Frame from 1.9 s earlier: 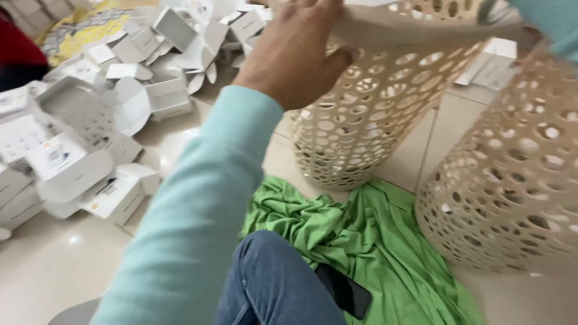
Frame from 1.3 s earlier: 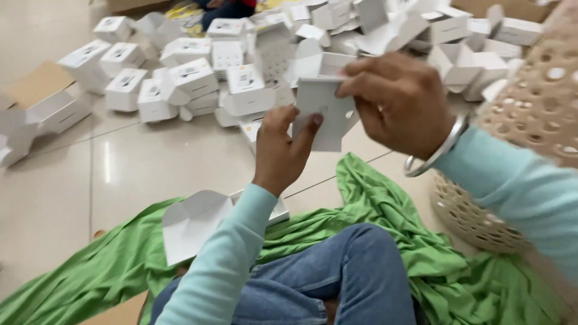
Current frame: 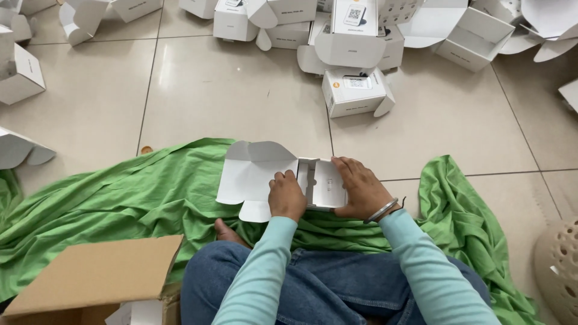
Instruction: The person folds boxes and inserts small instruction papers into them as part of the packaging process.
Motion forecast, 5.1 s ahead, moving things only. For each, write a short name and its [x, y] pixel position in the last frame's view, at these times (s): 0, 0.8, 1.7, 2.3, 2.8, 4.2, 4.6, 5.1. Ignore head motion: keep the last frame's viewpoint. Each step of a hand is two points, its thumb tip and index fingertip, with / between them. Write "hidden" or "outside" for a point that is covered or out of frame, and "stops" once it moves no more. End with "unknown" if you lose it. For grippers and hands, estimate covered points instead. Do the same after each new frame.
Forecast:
white cardboard insert: [325, 184] [324, 188] [318, 190] [313, 179] [313, 179] [319, 174] [323, 184] [327, 187]
white product box with flap lid: [307, 184] [309, 189] [313, 191] [315, 183] [314, 184] [319, 177] [324, 184] [328, 187]
left hand: [297, 191]/[290, 179] [305, 188]/[286, 179] [303, 194]/[287, 182] [295, 188]/[289, 183] [291, 185]/[288, 182] [301, 160]/[291, 149] [311, 152]/[290, 141] [299, 173]/[302, 154]
right hand: [337, 206]/[335, 157] [322, 202]/[328, 177] [331, 186]/[338, 185] [351, 199]/[354, 195] [331, 203]/[342, 203] [339, 162]/[335, 152] [338, 156]/[341, 146] [342, 175]/[352, 162]

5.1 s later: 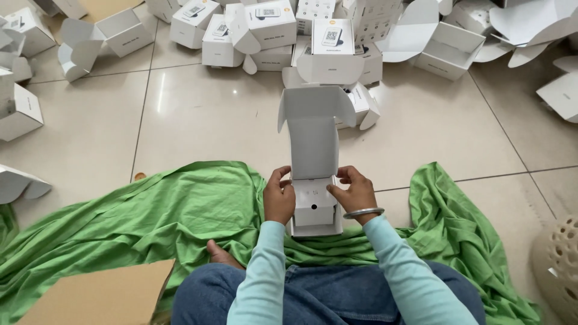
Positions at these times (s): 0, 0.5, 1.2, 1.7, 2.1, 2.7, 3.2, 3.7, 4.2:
white cardboard insert: [314, 199] [320, 222] [320, 222] hidden hidden hidden hidden hidden hidden
white product box with flap lid: [315, 199] [320, 200] [323, 202] [322, 207] [318, 212] [314, 197] [319, 214] [326, 193] outside
left hand: [287, 186]/[289, 168] [290, 210]/[289, 201] [274, 177]/[291, 186] [296, 193]/[300, 198] [300, 211]/[284, 204] [311, 204]/[292, 207] [309, 210]/[295, 214] [298, 179]/[300, 181] [281, 43]/[270, 63]
right hand: [328, 186]/[337, 173] [343, 218]/[345, 204] [374, 185]/[355, 187] [366, 185]/[348, 192] [332, 213]/[346, 205] [336, 202]/[338, 190] [335, 202]/[332, 205] [350, 179]/[342, 181] [347, 54]/[367, 59]

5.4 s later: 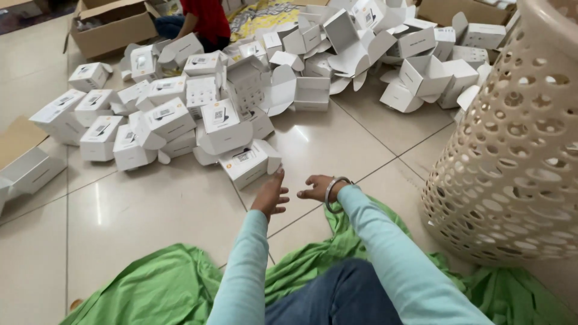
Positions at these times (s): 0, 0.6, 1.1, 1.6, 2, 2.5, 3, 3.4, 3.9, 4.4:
white product box with flap lid: [312, 94] [312, 94] [324, 121] [286, 234] [277, 228] [258, 238] [244, 252] [255, 236] [260, 248] [260, 248]
white product box with flap lid: hidden hidden hidden hidden hidden hidden hidden [342, 139] [342, 139] [400, 233]
left hand: [281, 169]/[280, 177] [291, 138]/[281, 136] [309, 172]/[296, 167] [266, 241]/[258, 236] [264, 242]/[253, 236] [250, 259]/[229, 247] [247, 268]/[246, 255] [266, 257]/[265, 252] [306, 254]/[296, 236] [370, 248]/[347, 220]
right hand: [297, 194]/[309, 181] [306, 111]/[302, 100] [320, 159]/[328, 156] [267, 259]/[271, 259] [266, 259]/[268, 252] [269, 271]/[268, 266] [271, 279]/[262, 261] [273, 252]/[268, 244] [319, 241]/[319, 230] [389, 239]/[388, 244]

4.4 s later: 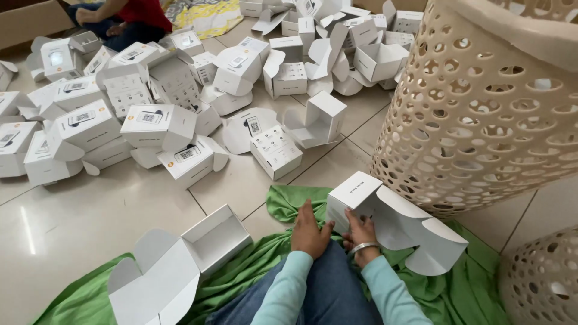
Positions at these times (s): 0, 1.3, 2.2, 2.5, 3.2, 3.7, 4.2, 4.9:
white product box with flap lid: [217, 240] [215, 236] [199, 250] stops
white product box with flap lid: [358, 202] [344, 168] [344, 168] hidden hidden hidden hidden hidden
left hand: [330, 221]/[305, 197] [219, 272]/[213, 251] [129, 297]/[127, 287] outside outside outside outside outside
right hand: [347, 209]/[347, 214] [244, 251]/[234, 229] [146, 306]/[145, 291] outside outside outside outside outside

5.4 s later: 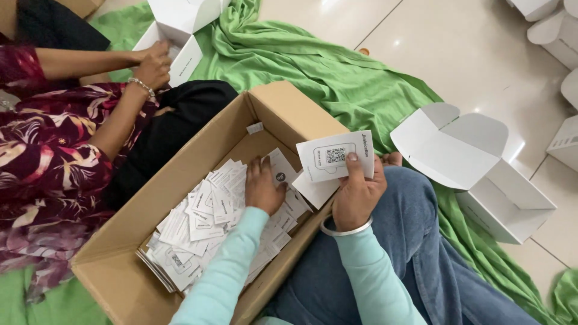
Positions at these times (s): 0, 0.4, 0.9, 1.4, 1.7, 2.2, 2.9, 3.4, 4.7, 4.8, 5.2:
instruction leaflet with QR code: [336, 157] [290, 192] [272, 191] [275, 188] [291, 173] [287, 197] [274, 221] [279, 198] outside [575, 265] [564, 235]
white card with round Jio logo: [280, 170] [284, 166] [263, 176] [262, 155] [264, 160] [272, 162] [269, 187] [282, 165] hidden hidden [568, 247]
small white sachet: [255, 128] [255, 128] [255, 128] [255, 128] [255, 128] [255, 128] [264, 138] [268, 142] outside hidden hidden
left hand: [284, 183]/[268, 159] [280, 180]/[270, 164] [254, 165]/[250, 161] [249, 167]/[252, 162] [252, 162]/[254, 164] [253, 173]/[261, 171] [262, 145]/[258, 135] [266, 151]/[257, 151] [564, 263]/[558, 261] [558, 261]/[551, 258] [553, 226]/[544, 225]
right hand: [353, 156]/[353, 150] [304, 183]/[299, 172] [289, 193]/[281, 183] [278, 174]/[279, 168] [298, 161]/[296, 157] [290, 173]/[293, 161] [271, 200]/[271, 195] [280, 181]/[281, 181] outside outside [577, 255]/[569, 250]

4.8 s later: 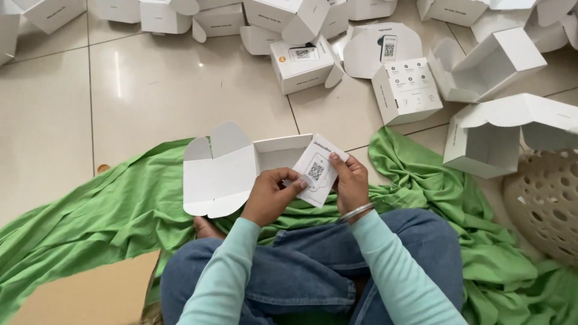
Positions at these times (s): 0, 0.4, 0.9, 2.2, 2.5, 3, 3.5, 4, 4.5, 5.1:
instruction leaflet with QR code: [317, 171] [298, 157] [335, 144] [286, 166] [283, 152] [308, 189] [309, 190] [290, 191] stops
white card with round Jio logo: hidden [289, 180] [292, 155] [293, 185] [299, 172] [298, 171] [299, 169] [290, 173] stops
small white sachet: hidden hidden hidden [270, 171] [272, 168] [277, 169] [284, 174] [273, 171] stops
left hand: [303, 184]/[303, 184] [281, 165]/[282, 167] [269, 162]/[274, 162] [274, 167]/[277, 170] [274, 163]/[277, 165] [279, 168]/[278, 168] [273, 167]/[275, 167] [264, 160]/[267, 167] stops
right hand: [333, 157]/[329, 157] [313, 162]/[310, 161] [340, 158]/[338, 157] [310, 173]/[307, 160] [315, 168]/[314, 159] [314, 164]/[315, 160] [320, 160]/[315, 156] [310, 172]/[313, 159] [303, 179]/[300, 173] [310, 171]/[307, 171]

